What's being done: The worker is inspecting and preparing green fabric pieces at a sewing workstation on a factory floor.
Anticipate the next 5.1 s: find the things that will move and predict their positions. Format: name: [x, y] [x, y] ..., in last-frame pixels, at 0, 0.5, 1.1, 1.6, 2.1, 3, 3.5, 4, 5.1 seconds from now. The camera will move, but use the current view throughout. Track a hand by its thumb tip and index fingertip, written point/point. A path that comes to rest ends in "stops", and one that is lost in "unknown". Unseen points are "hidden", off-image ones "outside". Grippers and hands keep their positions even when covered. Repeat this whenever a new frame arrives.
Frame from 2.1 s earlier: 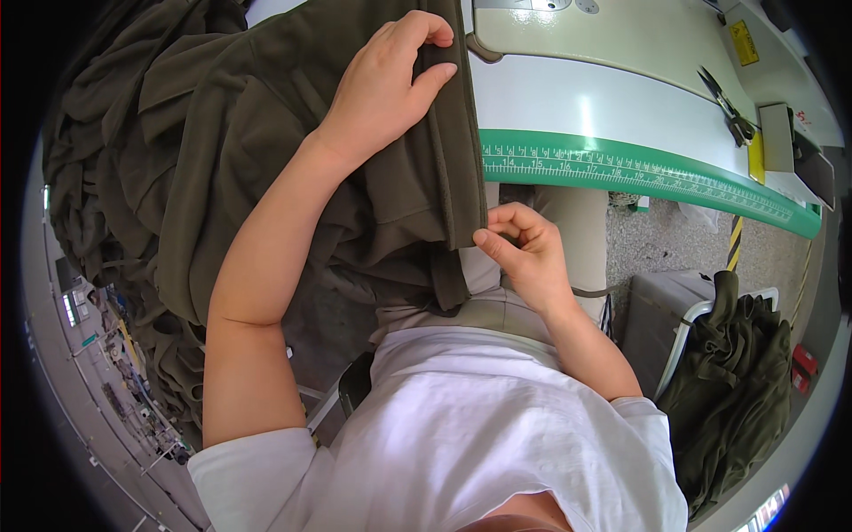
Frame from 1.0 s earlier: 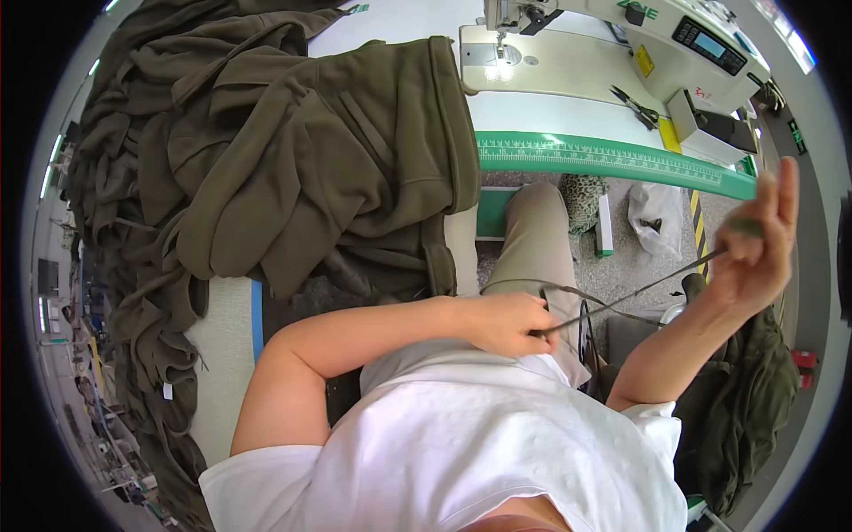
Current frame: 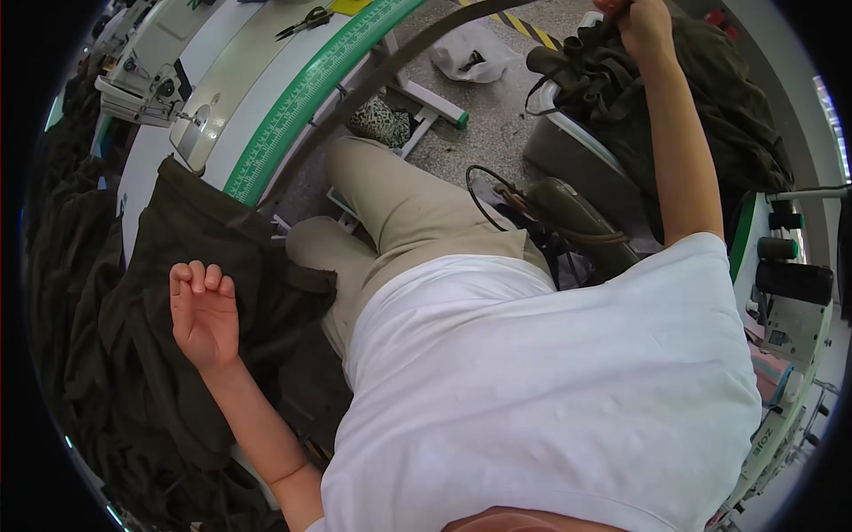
olive green fleece jacket: [220, 286] [220, 286] [220, 286] [220, 286] [220, 286] [220, 286] [220, 286] [235, 279] [140, 310]
thin olive fabric strip: [397, 61] [597, 67] hidden hidden hidden hidden hidden hidden hidden
left hand: [183, 283]/[186, 276] [188, 312]/[174, 310] [176, 283]/[152, 294] [176, 285]/[148, 293] [178, 281]/[155, 286] [188, 277]/[167, 278] [148, 245]/[128, 235] [166, 161]/[164, 167] [42, 234]/[44, 230]
right hand: outside [618, 75]/[617, 68] [253, 206]/[236, 204] [199, 255]/[180, 241] [209, 255]/[191, 242] [237, 242]/[204, 236] [210, 226]/[194, 201] [206, 239]/[188, 207] [44, 228]/[48, 235]

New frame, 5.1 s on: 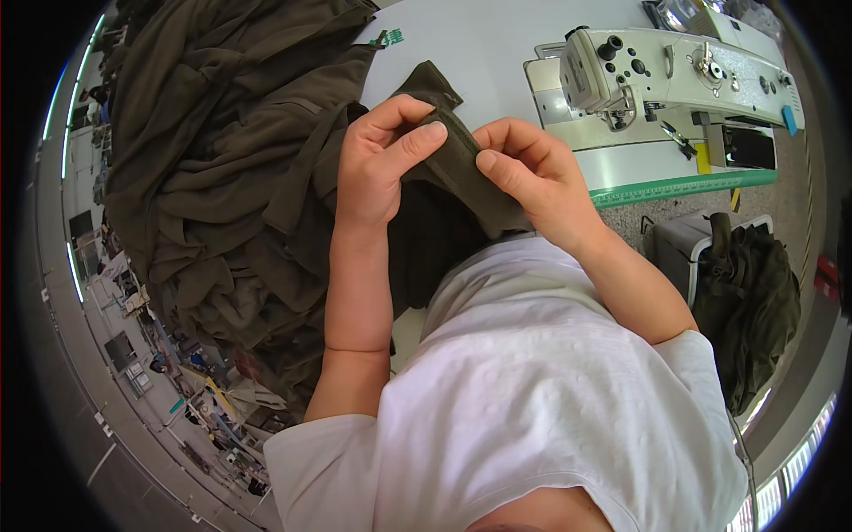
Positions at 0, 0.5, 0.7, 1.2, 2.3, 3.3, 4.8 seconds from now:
olive green fleece jacket: [433, 206] [430, 220] [438, 227] [444, 239] [419, 240] [430, 127] [414, 152]
olive green fleece garment with white label: [253, 332] [253, 332] [253, 332] [253, 332] [253, 332] [253, 332] [324, 385]
left hand: [437, 125]/[438, 118] [447, 170]/[436, 164] [462, 187]/[444, 179] [466, 200]/[456, 189] [362, 145]/[365, 127] [369, 198]/[318, 186] [353, 349]/[338, 359]
right hand: [483, 154]/[477, 161] [483, 184]/[481, 191] [488, 180]/[486, 182] [486, 181]/[475, 193] [483, 229]/[481, 224] outside [428, 72]/[424, 39]

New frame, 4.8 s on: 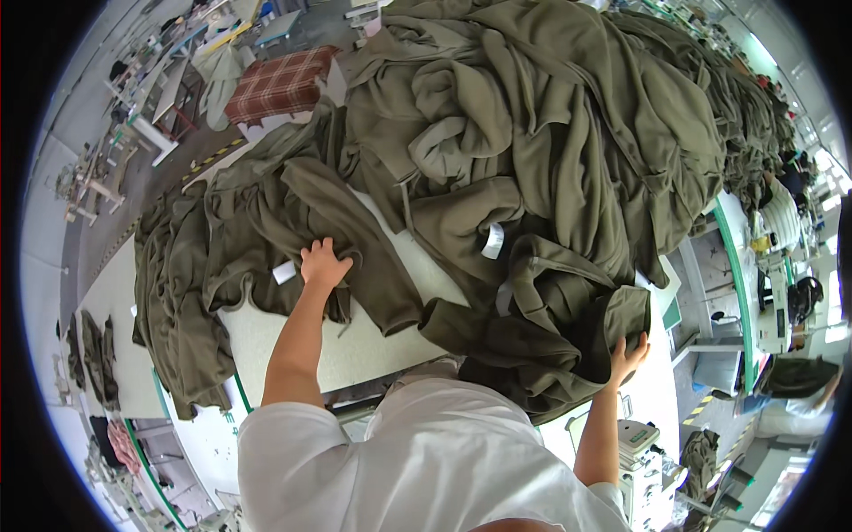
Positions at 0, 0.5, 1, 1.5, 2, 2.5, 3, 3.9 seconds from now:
olive green fleece jacket: [559, 326] [560, 324] [567, 325] [575, 327] [601, 334] [606, 405] stops
olive green fleece garment with white label: [313, 239] [360, 273] [427, 286] stops
olive green fleece jacket with white tags: [586, 93] [586, 93] [586, 93] [614, 110] [647, 131] [618, 172] [620, 227] [613, 238]
left hand: [348, 264]/[327, 240] [409, 304]/[386, 286] [497, 150]/[493, 134] [573, 77]/[574, 66] [657, 90]/[627, 88] [671, 198]/[638, 210] [594, 288]/[593, 266] [598, 304]/[595, 286]
right hand: [623, 341]/[644, 336] [616, 331]/[632, 319] [614, 349]/[620, 337] [597, 389]/[602, 379] [616, 343]/[631, 329] [591, 261]/[624, 253] [661, 354]/[659, 341] [626, 346]/[622, 339]

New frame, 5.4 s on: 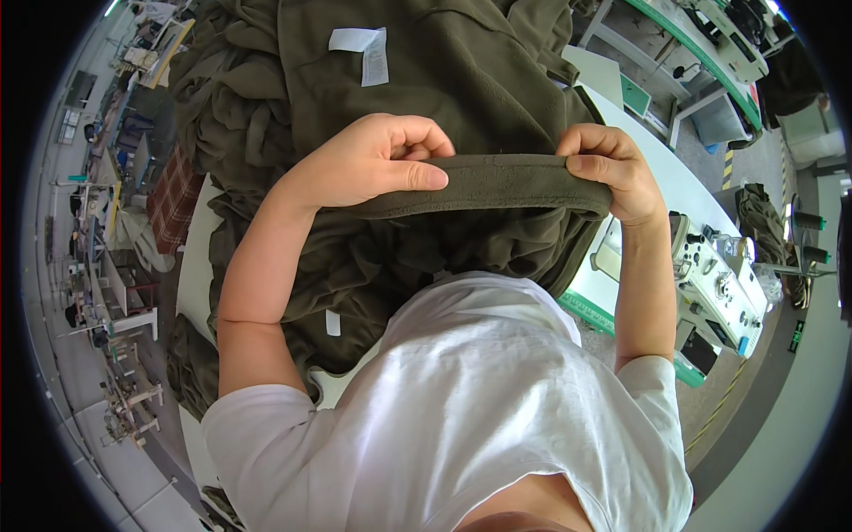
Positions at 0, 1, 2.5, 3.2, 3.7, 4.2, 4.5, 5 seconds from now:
olive green fleece jacket with white tags: [439, 93] [441, 94] [442, 105] [438, 105] [448, 111] [447, 115] stops
left hand: [445, 190]/[437, 173] [448, 185]/[471, 177] [399, 177]/[398, 190] [377, 173]/[382, 181] [413, 158]/[418, 147] [431, 177]/[428, 177] [443, 173]/[440, 162] [440, 171]/[436, 157]
right hand: [572, 166]/[564, 166] [507, 150]/[515, 157] [529, 207]/[528, 199] [522, 207]/[521, 195] [477, 213]/[472, 202] [474, 191]/[468, 182] [466, 197]/[468, 196] [466, 194]/[466, 204]

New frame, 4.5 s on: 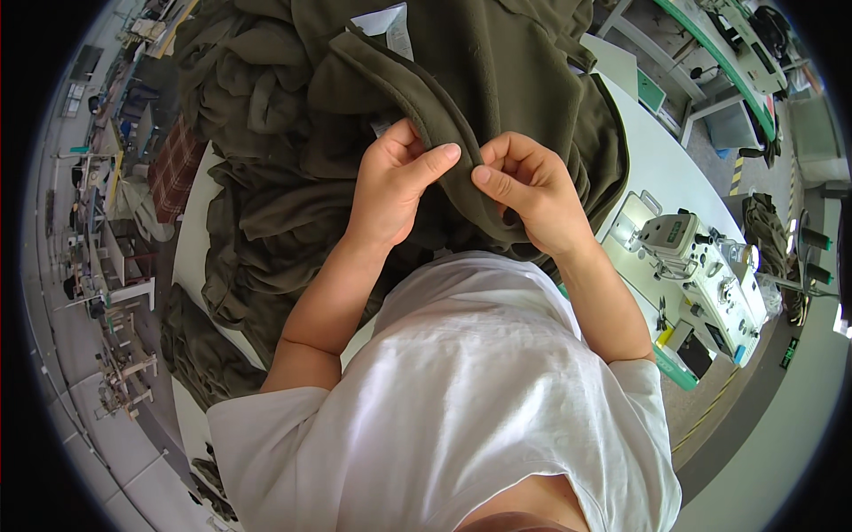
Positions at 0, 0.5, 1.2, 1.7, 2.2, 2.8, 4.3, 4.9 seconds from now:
olive green fleece jacket with white tags: [459, 86] [458, 88] [455, 90] [451, 90] [445, 79] [450, 69] [454, 78] [453, 79]
left hand: [454, 144]/[452, 133] [452, 142]/[447, 128] [437, 139]/[432, 134] [430, 135]/[425, 125] [421, 134]/[409, 125] [435, 144]/[425, 130] [451, 143]/[433, 125] [442, 142]/[428, 126]
right hand: [477, 171]/[479, 170] [477, 168]/[476, 179] [467, 184]/[470, 194] unknown

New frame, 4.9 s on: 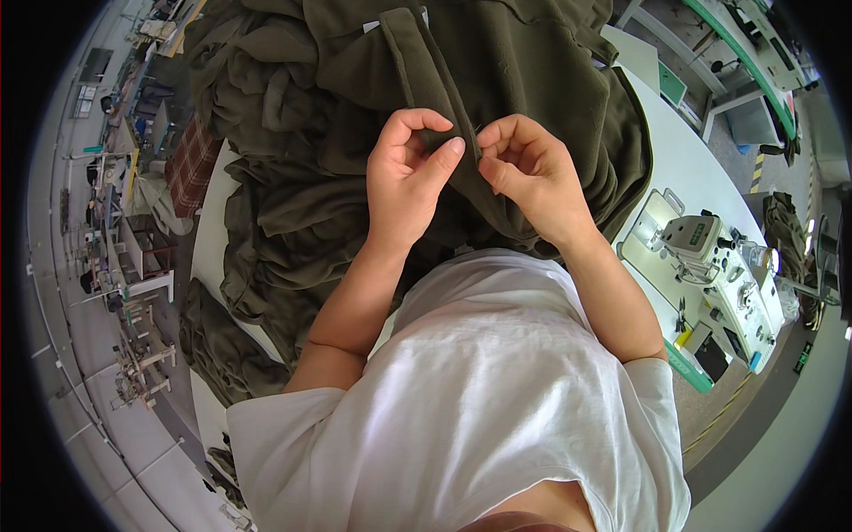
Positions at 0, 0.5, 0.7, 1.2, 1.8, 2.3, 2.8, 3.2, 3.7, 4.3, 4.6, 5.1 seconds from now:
olive green fleece jacket with white tags: [470, 77] [468, 81] [466, 82] [471, 82] [476, 84] [475, 85] [479, 87] [481, 88] [474, 65] [471, 55] [461, 42] [456, 35]
left hand: [460, 144]/[446, 127] [468, 160]/[457, 156] [467, 156]/[457, 158] [474, 150]/[462, 156] [477, 145]/[463, 146] [482, 146]/[458, 132] [480, 149]/[457, 122] [479, 149]/[456, 122] [497, 190]/[477, 150] [465, 118]/[455, 94] [477, 116]/[473, 107] [465, 103]/[449, 94]
right hand: [482, 165]/[481, 145] [482, 174]/[491, 135] [480, 172]/[490, 136] [489, 155]/[498, 117] [496, 146]/[506, 118] [493, 145]/[497, 129] [500, 135]/[492, 138] [499, 138]/[490, 141] [483, 154]/[485, 136] [501, 122]/[490, 115] [500, 118]/[493, 107] [478, 135]/[486, 118]

